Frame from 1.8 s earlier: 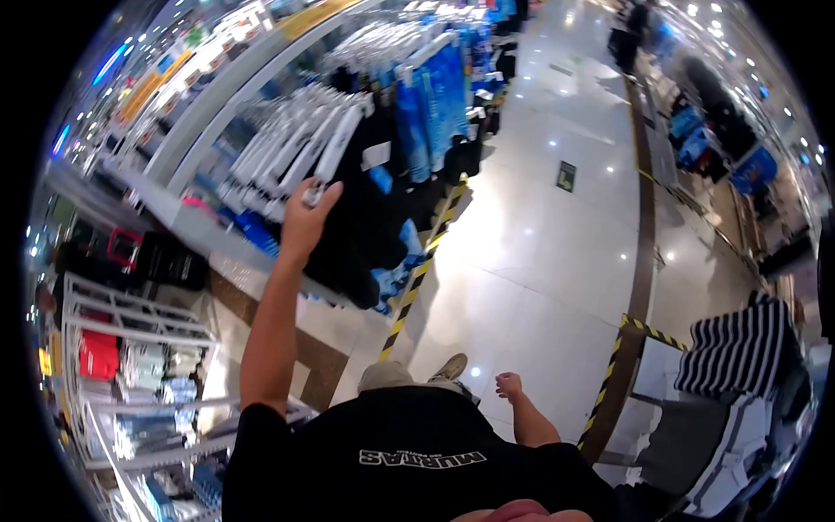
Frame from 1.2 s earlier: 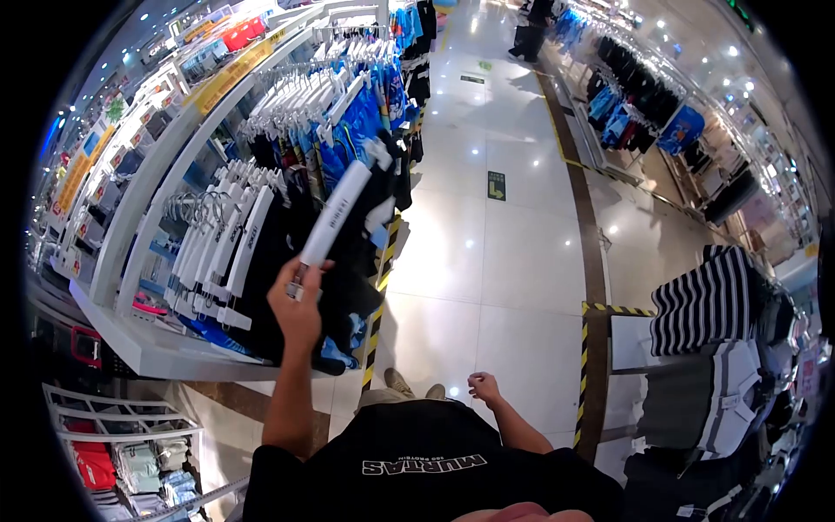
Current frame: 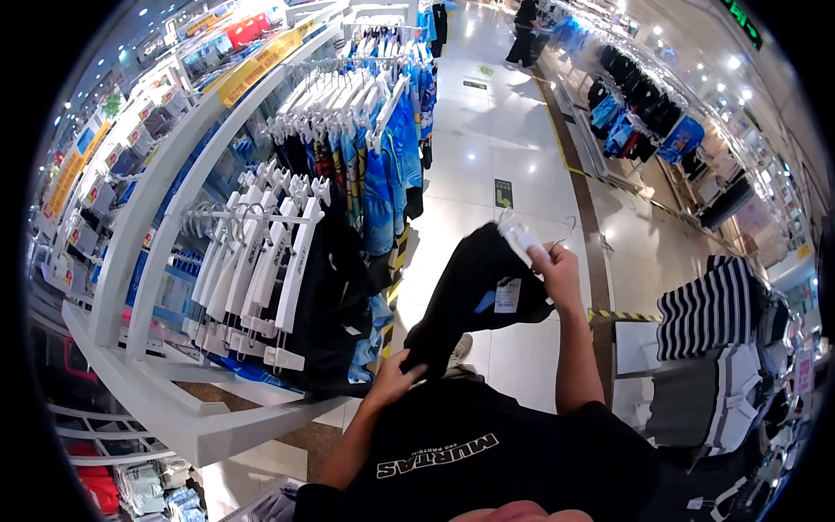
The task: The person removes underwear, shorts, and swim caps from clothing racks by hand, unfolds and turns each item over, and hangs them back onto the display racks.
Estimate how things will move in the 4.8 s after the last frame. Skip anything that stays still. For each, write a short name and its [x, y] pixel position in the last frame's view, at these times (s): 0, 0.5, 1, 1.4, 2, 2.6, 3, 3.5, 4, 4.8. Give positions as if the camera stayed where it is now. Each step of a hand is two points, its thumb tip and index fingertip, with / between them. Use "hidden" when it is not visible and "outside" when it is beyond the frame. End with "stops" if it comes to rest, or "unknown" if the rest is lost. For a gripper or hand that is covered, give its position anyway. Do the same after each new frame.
black shorts on white hanger: [476, 287] [460, 306] [468, 293] [500, 301] [493, 286] [496, 297] [449, 322] [354, 342] [350, 340] [346, 306]
left hand: [421, 364]/[416, 355] [372, 328]/[395, 330] [421, 367]/[414, 370] [426, 370]/[425, 368] [451, 334]/[423, 302] [426, 333]/[426, 332] [398, 338]/[399, 338] [370, 351]/[379, 342] [384, 374]/[386, 367] [398, 367]/[396, 369]
right hand: [529, 251]/[532, 258] [530, 249]/[532, 254] [531, 266]/[545, 258] [560, 230]/[582, 217] [557, 229]/[528, 210] [529, 226]/[502, 211] [403, 239]/[414, 231] [307, 263]/[314, 248] [322, 267]/[301, 231] [379, 94]/[389, 86]

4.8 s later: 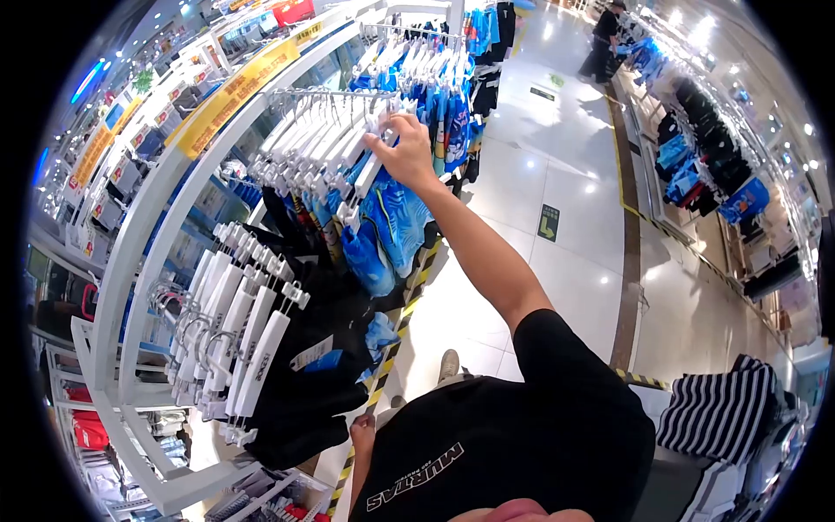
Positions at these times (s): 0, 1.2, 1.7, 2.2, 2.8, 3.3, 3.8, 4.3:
blue leaf-print shorts on hanger: [389, 215] [502, 277] [480, 299] [494, 275] [551, 268] [536, 269] [527, 268] [504, 234]
left hand: [371, 415]/[371, 415] [446, 281]/[453, 276] [463, 272]/[469, 280] [479, 325]/[479, 321] [534, 356]/[523, 348] [530, 356]/[519, 350] [509, 339]/[506, 330] [489, 302]/[471, 277]
right hand: [368, 140]/[388, 125] [550, 178]/[554, 198] [518, 272]/[522, 243] [533, 228]/[547, 210] [580, 213]/[565, 202] [562, 206]/[540, 200] [550, 201]/[545, 193] [493, 215]/[495, 204]

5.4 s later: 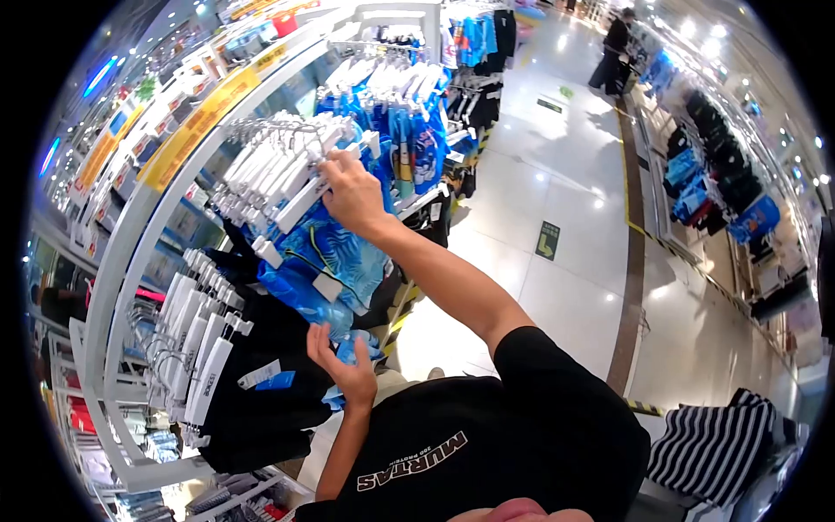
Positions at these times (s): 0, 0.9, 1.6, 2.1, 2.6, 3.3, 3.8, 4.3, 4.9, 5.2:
blue leaf-print shorts on hanger: [326, 248] [352, 221] stops
blue space-cartoon trunks on hanger: [431, 144] [431, 144] [431, 144] [433, 139] [434, 139] [465, 187] [486, 175] [484, 178] [524, 187] [529, 168]
left hand: [360, 341]/[330, 325] [431, 281]/[428, 276] [438, 121]/[412, 111] [430, 96]/[420, 94] [428, 101]/[420, 95] [456, 122]/[452, 118] [465, 161]/[463, 156] [456, 145]/[454, 150] [507, 170]/[508, 163] [501, 156]/[485, 130]
right hand: [331, 188]/[324, 166] [512, 405]/[514, 409] [505, 253]/[508, 252] [500, 246]/[503, 246] [476, 179]/[477, 177] [471, 124]/[475, 99] [508, 110]/[516, 107] [515, 121]/[521, 115] [525, 109]/[527, 107] [531, 100]/[515, 101]

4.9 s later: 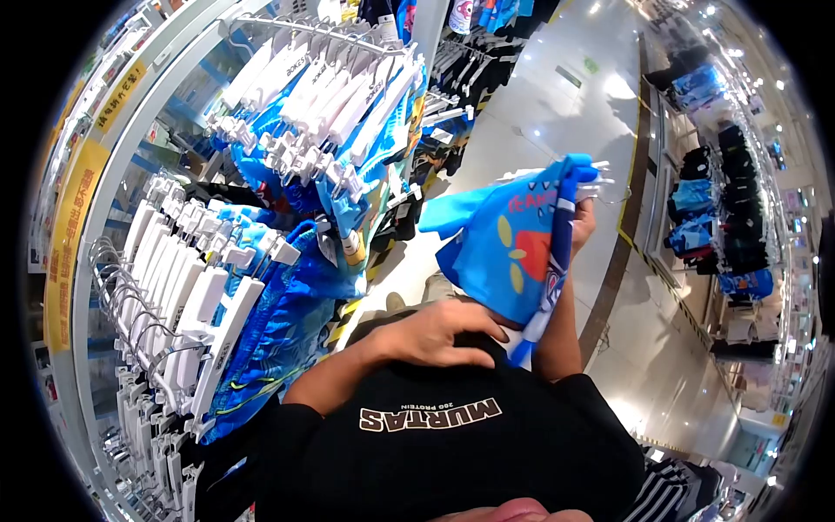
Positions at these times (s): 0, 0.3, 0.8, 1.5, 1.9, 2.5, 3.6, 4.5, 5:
blue space-cartoon trunks on hanger: [515, 245] [532, 232] [516, 255] [510, 262] [511, 257] [390, 199] [386, 190] [424, 153] hidden
left hand: [486, 360]/[494, 334] [489, 299]/[478, 251] [475, 264]/[473, 254] [458, 253]/[467, 240] [453, 270]/[449, 265] [389, 251]/[388, 245] [420, 269]/[417, 267] [516, 121]/[514, 125] outside
right hand: [558, 189]/[562, 180] [576, 194]/[547, 174] [599, 212]/[517, 191] [537, 220]/[503, 223] [545, 210]/[507, 211] [415, 139]/[412, 110] [427, 140]/[438, 103] [527, 284]/[526, 290] [549, 235]/[549, 238]

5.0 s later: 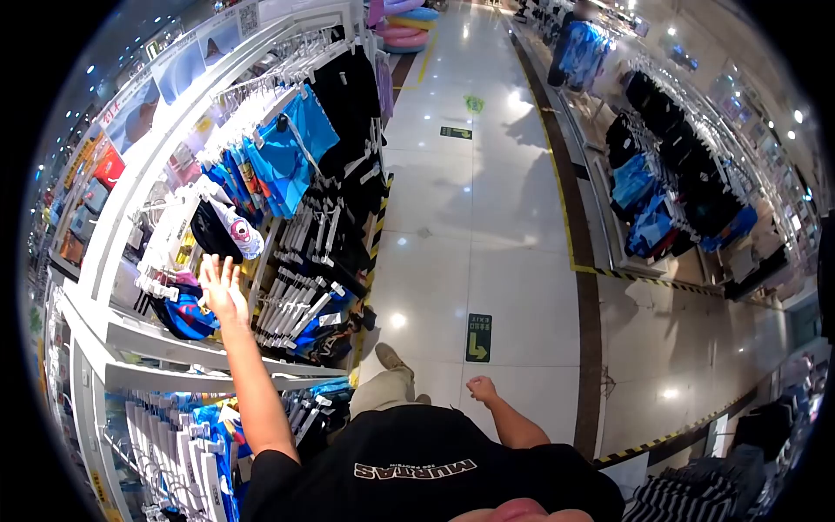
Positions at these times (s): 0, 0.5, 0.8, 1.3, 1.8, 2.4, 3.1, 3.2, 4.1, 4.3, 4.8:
hanger with blue and lilac swim caps: [206, 268] [193, 253] [188, 248] [282, 220] [328, 218] [349, 186] [354, 194] [352, 191] [397, 161] [396, 156] [396, 165]
left hand: [205, 264]/[207, 255] [168, 244]/[177, 236] [163, 241]/[170, 233] [266, 214]/[270, 208] [312, 222]/[315, 215] [297, 223]/[286, 221] [311, 230]/[317, 218] [309, 226]/[314, 214] [353, 222]/[330, 210] [348, 217]/[346, 212] [349, 227]/[349, 228]
right hand: [466, 384]/[469, 383] [456, 342]/[459, 347] [411, 278]/[415, 277] [319, 189]/[321, 169] [342, 203]/[347, 187] [361, 168]/[364, 158] [376, 180]/[384, 170] [375, 176]/[383, 167] [402, 121]/[384, 128] [405, 120]/[391, 129] [391, 125]/[385, 134]

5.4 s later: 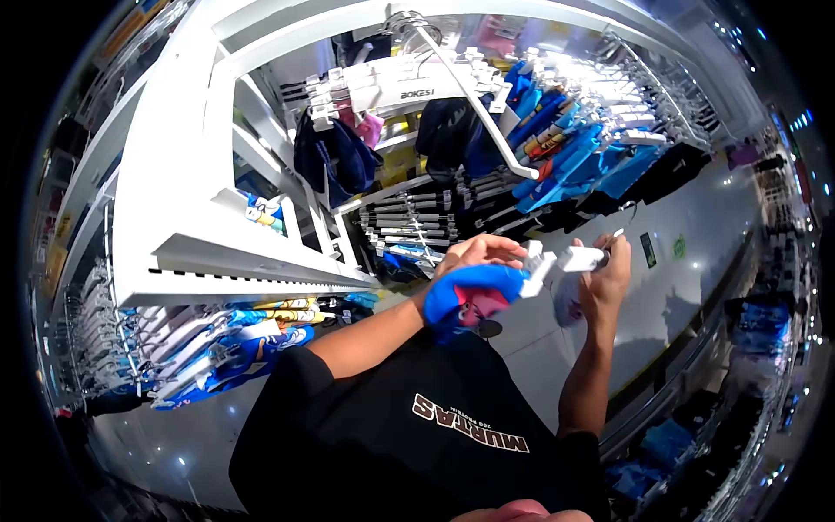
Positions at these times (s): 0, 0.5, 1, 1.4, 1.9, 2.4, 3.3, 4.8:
hanger with blue and lilac swim caps: [522, 284] [460, 215] [432, 176] stops
light blue shark trunks on hanger: [600, 176] [600, 176] [600, 176] [600, 176] [599, 161] [610, 241] [652, 335] [622, 301]
left hand: [486, 240]/[513, 248] [412, 233]/[434, 221] [383, 218]/[409, 211] [417, 237]/[430, 241] [482, 267]/[486, 271] [546, 245]/[543, 245] [652, 312]/[643, 310] [628, 288]/[626, 288]
right hand: [579, 241]/[603, 252] [496, 152]/[503, 138] [507, 174]/[525, 133] [638, 162]/[659, 153] [649, 145]/[666, 132] [683, 226]/[700, 214] [698, 304]/[693, 284] [666, 311]/[670, 301]

